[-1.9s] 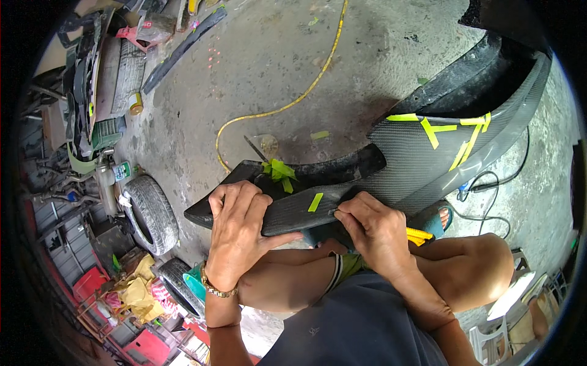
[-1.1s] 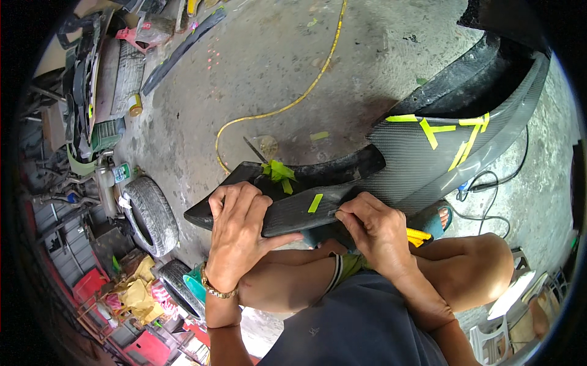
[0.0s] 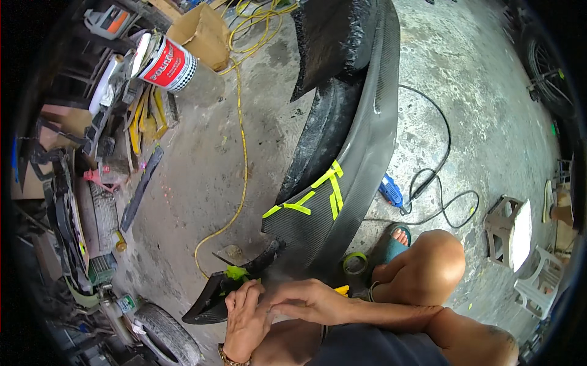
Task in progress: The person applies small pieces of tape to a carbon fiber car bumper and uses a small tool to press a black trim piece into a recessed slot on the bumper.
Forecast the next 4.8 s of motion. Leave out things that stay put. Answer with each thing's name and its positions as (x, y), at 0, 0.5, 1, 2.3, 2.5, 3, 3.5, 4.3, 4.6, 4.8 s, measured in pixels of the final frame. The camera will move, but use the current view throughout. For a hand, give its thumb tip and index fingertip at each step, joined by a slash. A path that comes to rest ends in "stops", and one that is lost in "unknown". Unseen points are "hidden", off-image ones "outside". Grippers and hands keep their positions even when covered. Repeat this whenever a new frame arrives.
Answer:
small gray metal blade: (269, 306) (260, 304) (264, 309) (301, 335) (311, 355) (318, 349) (302, 332) (293, 325) (290, 321) (289, 313)
left hand: (270, 309)/(269, 297) (264, 305)/(250, 301) (263, 307)/(254, 307) (272, 334)/(277, 335) (285, 330)/(281, 326) (312, 320)/(306, 305) (302, 340)/(292, 339) (260, 326)/(241, 309) (238, 328)/(225, 321) (239, 323)/(241, 331)
right hand: (277, 312)/(271, 305) (269, 306)/(272, 302) (275, 316)/(275, 311) (303, 337)/(304, 330) (322, 355)/(316, 351) (329, 349)/(325, 344) (306, 332)/(308, 328) (303, 326)/(297, 322) (298, 319)/(293, 317) (295, 312)/(290, 310)

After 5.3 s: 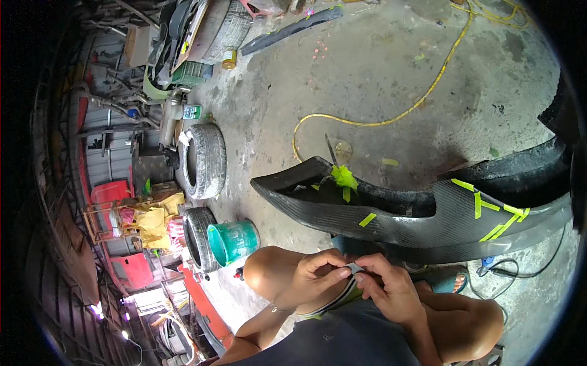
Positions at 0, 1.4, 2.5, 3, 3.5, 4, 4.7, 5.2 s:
left hand: (346, 273)/(346, 268) (316, 253)/(340, 227) (315, 256)/(308, 254) (314, 247)/(325, 225) (311, 245)/(330, 221) (314, 243)/(327, 227) (318, 242)/(325, 229) (319, 243)/(316, 238)

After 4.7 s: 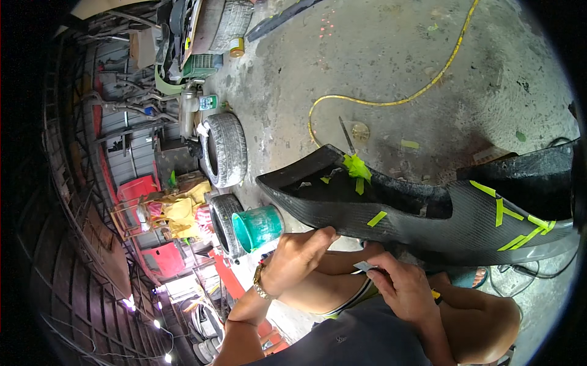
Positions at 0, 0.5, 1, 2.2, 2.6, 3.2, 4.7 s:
small gray metal blade: (363, 266) (364, 266) (357, 268) (396, 230) stops
left hand: (329, 238)/(334, 226) (330, 239)/(326, 235) (332, 263)/(329, 262) (351, 233)/(342, 199) stops
right hand: (370, 271)/(373, 261) (371, 272)/(373, 261) (365, 273)/(370, 264) (403, 234)/(410, 234) (402, 234)/(408, 232) stops

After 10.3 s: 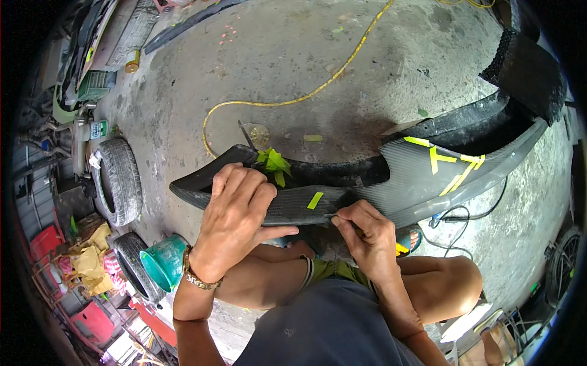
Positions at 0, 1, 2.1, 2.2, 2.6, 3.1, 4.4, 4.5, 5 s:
small gray metal blade: (330, 217) (379, 216) (326, 212) (327, 213) (326, 213) (327, 214) (328, 212) (331, 218) (330, 264)
left hand: (288, 228)/(270, 193) (307, 243)/(316, 228) (285, 228)/(277, 186) (286, 229)/(278, 187) (285, 228)/(277, 187) (285, 228)/(277, 187) (284, 227)/(277, 188) (287, 228)/(280, 188) (286, 229)/(283, 186)
right hand: (338, 217)/(341, 213) (377, 220)/(378, 220) (336, 215)/(338, 209) (335, 215)/(340, 210) (336, 216)/(337, 209) (335, 216)/(337, 212) (338, 216)/(340, 210) (339, 219)/(343, 212) (334, 265)/(334, 257)

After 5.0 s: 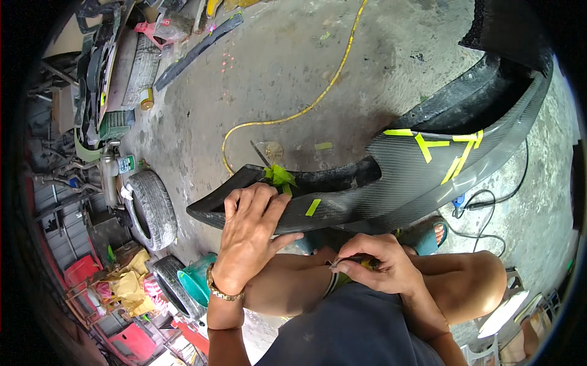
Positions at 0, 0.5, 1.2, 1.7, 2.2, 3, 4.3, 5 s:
small gray metal blade: (333, 266) (403, 225) (427, 233) (327, 283) (325, 283) (334, 269) (328, 262) (329, 265)
left hand: (294, 236)/(285, 197) (338, 316)/(360, 291) (352, 291)/(369, 269) (332, 290)/(326, 281) (317, 290)/(317, 289) (271, 230)/(281, 251) (262, 262)/(263, 235) (268, 262)/(269, 223)
right hand: (337, 266)/(336, 259) (398, 227)/(401, 224) (426, 234)/(427, 227) (333, 285)/(329, 275) (335, 288)/(329, 281) (342, 270)/(340, 267) (334, 262)/(332, 262) (337, 263)/(335, 265)

